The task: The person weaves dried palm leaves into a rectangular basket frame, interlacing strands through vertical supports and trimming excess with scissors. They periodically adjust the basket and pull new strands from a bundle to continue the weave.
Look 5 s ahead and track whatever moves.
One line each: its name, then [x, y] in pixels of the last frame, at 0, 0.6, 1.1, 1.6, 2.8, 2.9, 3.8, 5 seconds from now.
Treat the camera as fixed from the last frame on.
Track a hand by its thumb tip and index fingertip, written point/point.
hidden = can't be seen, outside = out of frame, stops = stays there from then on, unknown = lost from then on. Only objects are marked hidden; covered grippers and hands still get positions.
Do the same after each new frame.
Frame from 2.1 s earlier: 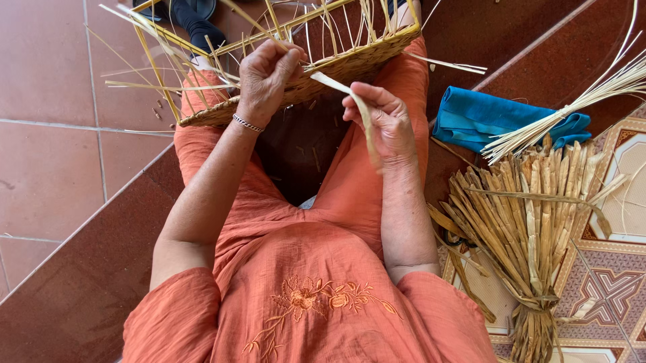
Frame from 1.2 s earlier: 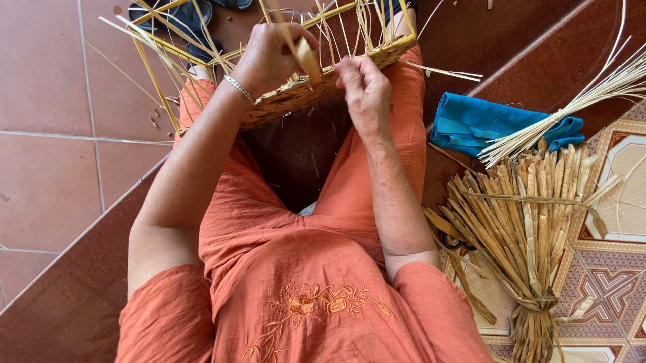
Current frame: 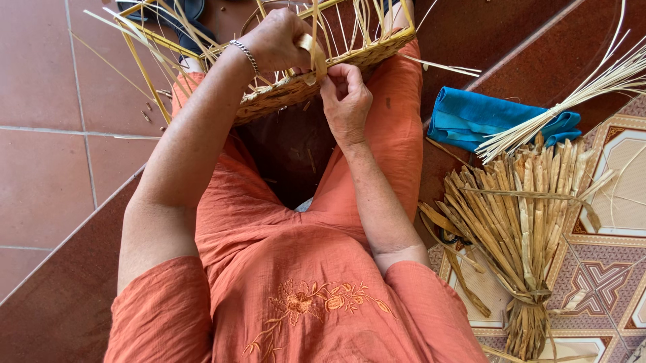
flat dried palm leaf strip: [316, 56] [321, 68] [361, 86] [330, 76] [358, 79] [350, 75] [321, 56] [324, 58]
left hand: [310, 65]/[318, 50] [318, 60]/[318, 52] [317, 80]/[326, 69] [313, 68]/[318, 61] [310, 68]/[318, 55] [308, 49]/[316, 43] [321, 53]/[318, 47] [324, 59]/[325, 44]
right hand: [319, 74]/[329, 73] [341, 91]/[344, 94] [401, 111]/[404, 111] [326, 85]/[334, 89] [366, 80]/[357, 81] [356, 74]/[349, 87] [333, 69]/[344, 69] [330, 72]/[339, 73]

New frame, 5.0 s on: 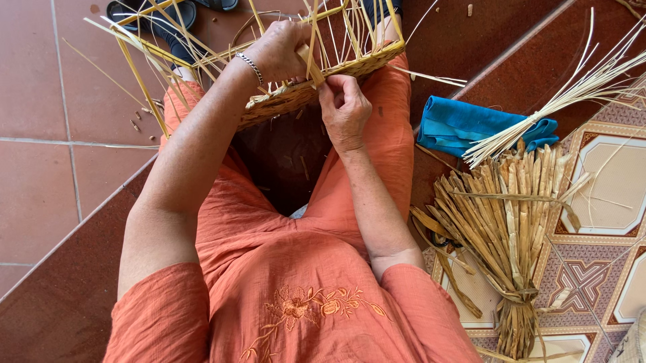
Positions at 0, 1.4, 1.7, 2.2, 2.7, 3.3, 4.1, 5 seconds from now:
flat dried palm leaf strip: [314, 70] [332, 88] [340, 90] [349, 91] [324, 81] [321, 66] [323, 75] [328, 71]
left hand: [313, 71]/[314, 56] [321, 84]/[312, 76] [322, 79]/[317, 75] [301, 47]/[310, 57] [319, 64]/[318, 52] [327, 50]/[326, 50] [323, 68]/[326, 61] [324, 67]/[324, 65]
right hand: [320, 83]/[329, 84] [338, 98]/[346, 101] [350, 100]/[353, 101] [359, 87]/[353, 93] [327, 60]/[331, 75] [334, 76]/[342, 80] [332, 80]/[341, 85] [332, 82]/[341, 78]

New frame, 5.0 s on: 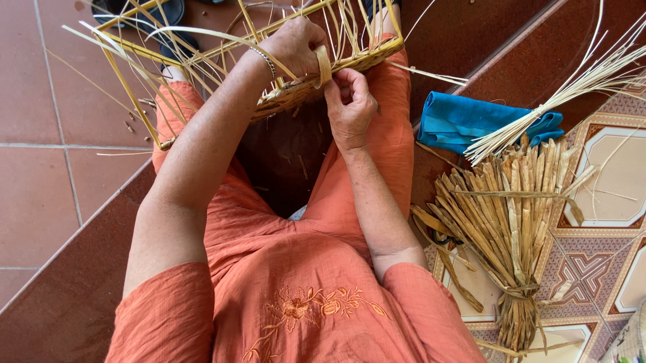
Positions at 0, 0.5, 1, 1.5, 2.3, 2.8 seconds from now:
flat dried palm leaf strip: [324, 67] [316, 69] [351, 84] [341, 77] [348, 99] [330, 66]
left hand: [320, 62]/[320, 60] [322, 68]/[326, 62] [329, 64]/[328, 67] [323, 50]/[318, 59] [300, 27]/[321, 28] [328, 65]/[328, 39]
right hand: [328, 79]/[337, 74] [335, 79]/[338, 84] [382, 95]/[387, 97] [338, 74]/[355, 81] [356, 93]/[350, 82] [338, 62]/[337, 83]

